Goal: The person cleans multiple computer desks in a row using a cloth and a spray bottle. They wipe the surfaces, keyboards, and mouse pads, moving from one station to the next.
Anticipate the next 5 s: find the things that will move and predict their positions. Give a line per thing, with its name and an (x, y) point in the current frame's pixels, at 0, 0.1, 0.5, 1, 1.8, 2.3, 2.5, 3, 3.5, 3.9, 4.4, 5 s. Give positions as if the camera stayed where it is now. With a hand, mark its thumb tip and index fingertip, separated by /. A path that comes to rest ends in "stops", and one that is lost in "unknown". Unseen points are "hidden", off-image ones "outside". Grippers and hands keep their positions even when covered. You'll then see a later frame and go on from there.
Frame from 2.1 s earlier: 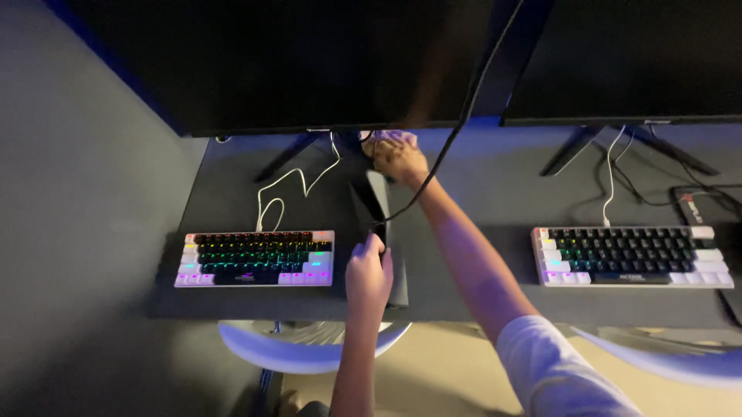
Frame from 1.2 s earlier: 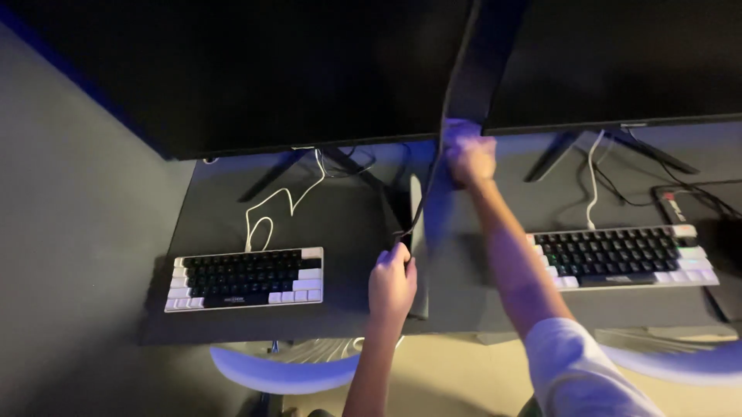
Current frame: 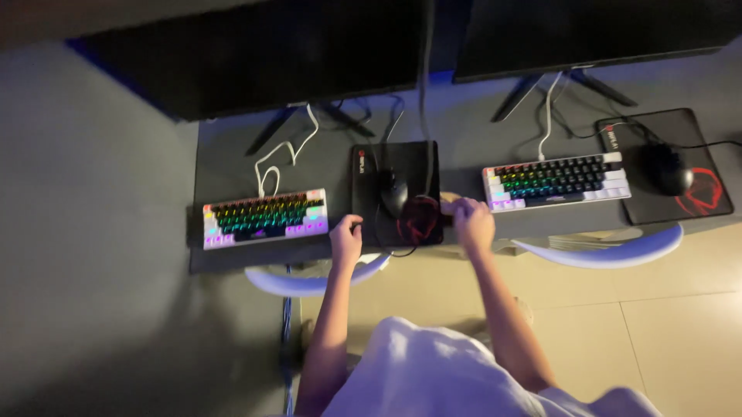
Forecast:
tan cleaning cloth: (454, 205) (452, 217) (439, 210) (423, 206) (424, 204) (461, 225) (506, 226) (673, 219) (647, 227) (606, 225) (507, 198) (562, 199)
black mouse pad with red logo: (397, 193) (394, 195) (388, 196) (374, 197) (371, 198) stops
black wired mouse: (393, 192) (390, 195) (384, 197) (371, 200) (369, 200) stops
black and white backlit keyboard: (556, 182) (556, 182) (556, 182) (556, 182) (556, 182) (556, 182) (556, 182) (556, 182) (569, 178) (566, 175) (550, 136) (550, 162)
left hand: (358, 224)/(358, 218) (356, 228)/(355, 222) (346, 241)/(343, 237) (330, 246)/(330, 244) (334, 248)/(331, 246) (354, 239)/(352, 239) (429, 236)/(423, 235) (543, 224)/(528, 176) (537, 216)/(531, 160) (535, 210)/(528, 158) (523, 184)/(501, 136) (521, 208)/(501, 159)
right hand: (457, 206)/(459, 198) (455, 204)/(460, 208) (424, 204)/(432, 209) (418, 208)/(420, 202) (418, 209)/(421, 202) (448, 229)/(456, 223) (511, 221)/(507, 217) (712, 196)/(670, 196) (687, 211)/(653, 209) (633, 219)/(612, 209) (495, 195)/(483, 180) (537, 180)/(526, 166)

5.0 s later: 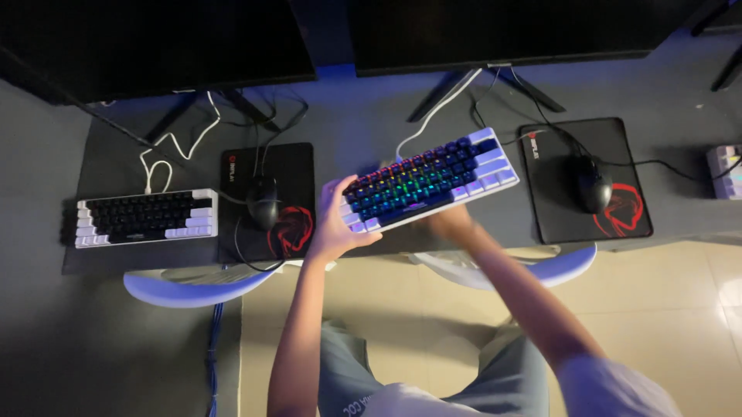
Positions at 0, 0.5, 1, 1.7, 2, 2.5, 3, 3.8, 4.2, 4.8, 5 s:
tan cleaning cloth: (438, 224) (444, 221) (494, 184) (509, 120) (375, 144) (369, 107) (392, 85) (455, 77) (437, 104) (455, 124) (474, 86)
black and white backlit keyboard: (427, 182) (419, 179) (420, 201) (432, 209) stops
left hand: (378, 234)/(355, 177) (379, 231)/(357, 175) (382, 241)/(367, 187) (390, 240)/(381, 186) (390, 238)/(383, 179) (367, 160)/(347, 143) (370, 155)/(344, 120) (432, 143)/(421, 118) (436, 141)/(412, 107) (461, 172)/(446, 157) (470, 219)/(456, 159)
right hand: (411, 201)/(405, 184) (447, 250)/(433, 229) (473, 217)/(467, 195) (497, 126)/(501, 110) (387, 171)/(379, 158) (372, 122)/(361, 101) (375, 90)/(375, 87) (442, 75)/(452, 70) (443, 119)/(435, 100) (456, 147)/(442, 128) (461, 101)/(466, 76)

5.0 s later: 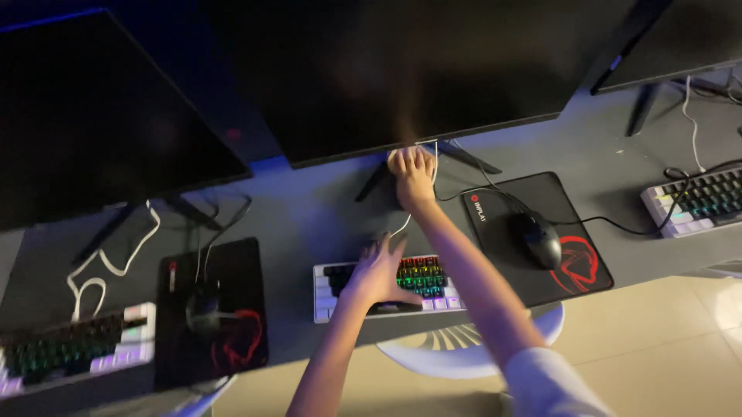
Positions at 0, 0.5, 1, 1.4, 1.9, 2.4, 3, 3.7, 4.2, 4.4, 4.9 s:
tan cleaning cloth: (409, 159) (381, 205) (530, 263) (606, 299) (620, 271) (605, 295) (659, 266) (487, 189) (468, 164) (457, 153) (513, 159)
black and white backlit keyboard: (392, 287) (392, 289) (393, 285) (410, 287) stops
black mouse pad with red logo: (536, 239) (536, 239) (536, 239) (536, 239) (524, 238) (543, 209) (532, 223) (493, 229) (490, 218) (486, 213) (500, 210)
left hand: (422, 298)/(399, 234) (417, 324)/(411, 255) (422, 321)/(410, 253) (532, 287)/(509, 262) (509, 241)/(470, 236) (587, 236)/(569, 238) (548, 229)/(536, 233) (506, 247)/(494, 253) (505, 236)/(492, 242) (504, 232)/(489, 237) (516, 222)/(504, 230)
right hand: (400, 173)/(399, 151) (394, 225)/(376, 201) (550, 267)/(540, 249) (655, 284)/(623, 287) (628, 237)/(609, 249) (589, 263)/(577, 259) (688, 255)/(665, 270) (471, 211)/(462, 194) (443, 172)/(440, 154) (437, 167)/(442, 150) (492, 175)/(485, 153)

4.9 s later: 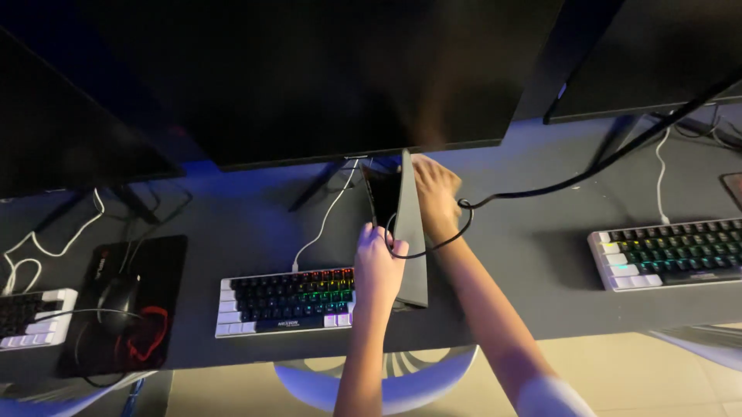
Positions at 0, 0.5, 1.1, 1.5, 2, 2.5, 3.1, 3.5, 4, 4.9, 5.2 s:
tan cleaning cloth: (434, 174) (439, 166) (453, 219) (462, 179) (471, 245) (433, 274) (518, 288) (513, 325) (517, 336) (527, 338) (510, 360)
black mouse pad with red logo: (400, 226) (418, 222) (418, 227) (410, 234) (404, 248) (397, 249) (420, 254) (434, 259) (432, 265) stops
left hand: (401, 240)/(388, 247) (421, 238)/(406, 243) (419, 238)/(406, 243) (412, 249)/(397, 252) (403, 267)/(389, 270) (401, 276)/(387, 279) (425, 265)/(414, 262) (393, 329)/(382, 297) (391, 336)/(389, 322) (395, 345)/(391, 339) (379, 347)/(373, 341)
right hand: (411, 188)/(405, 165) (428, 164)/(436, 144) (458, 224)/(448, 205) (458, 192)/(456, 171) (480, 270)/(467, 242) (416, 305)/(408, 280) (533, 300)/(523, 277) (500, 299)/(508, 310) (503, 318)/(510, 310) (507, 321)/(515, 317) (496, 334)/(501, 332)

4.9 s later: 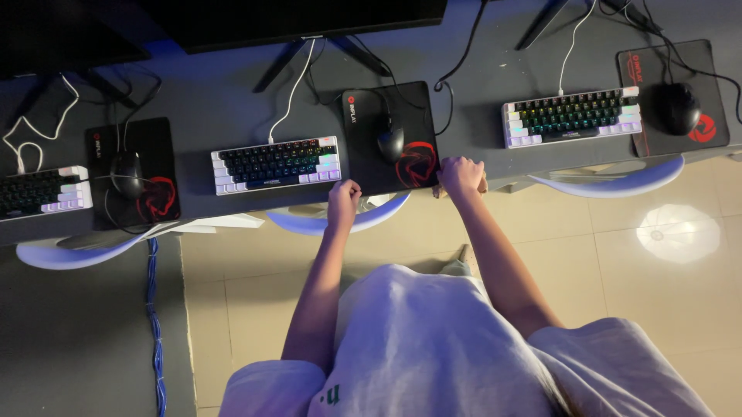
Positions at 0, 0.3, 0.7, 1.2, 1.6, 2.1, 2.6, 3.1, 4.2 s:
tan cleaning cloth: (452, 185) (439, 200) (343, 198) (335, 194) (345, 190) (349, 189) (381, 182) (455, 167) (687, 234)
left hand: (360, 193)/(357, 189) (349, 194)/(345, 190) (262, 190)/(225, 190) (256, 183)/(221, 180) (259, 180)/(223, 175) (336, 139)/(334, 123) (343, 94)/(326, 78) (417, 161)/(419, 160) (726, 232)/(715, 212)
right hand: (440, 175)/(446, 172) (431, 183)/(435, 182) (335, 182)/(337, 174) (334, 179)/(328, 172) (344, 175)/(341, 165) (343, 175)/(345, 157) (382, 167)/(387, 149) (482, 153)/(456, 151) (714, 215)/(688, 205)

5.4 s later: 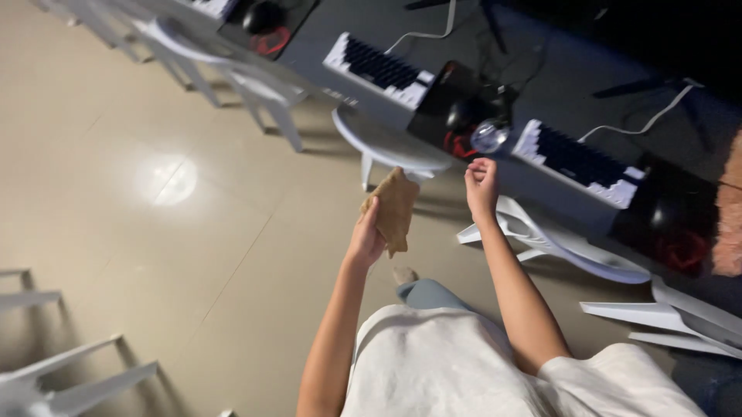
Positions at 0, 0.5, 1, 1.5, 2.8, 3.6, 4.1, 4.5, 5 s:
tan cleaning cloth: (393, 210) (435, 164) (388, 169) (325, 213) outside outside outside outside outside
clear spray bottle with black trigger: (490, 131) (500, 127) (450, 188) (397, 214) outside outside outside stops
left hand: (374, 200)/(388, 193) (415, 150)/(427, 149) (367, 159)/(382, 155) (294, 217)/(309, 203) outside outside outside outside outside
right hand: (467, 169)/(476, 160) (492, 123)/(520, 99) (431, 181)/(426, 176) (372, 209)/(369, 209) outside outside outside outside outside

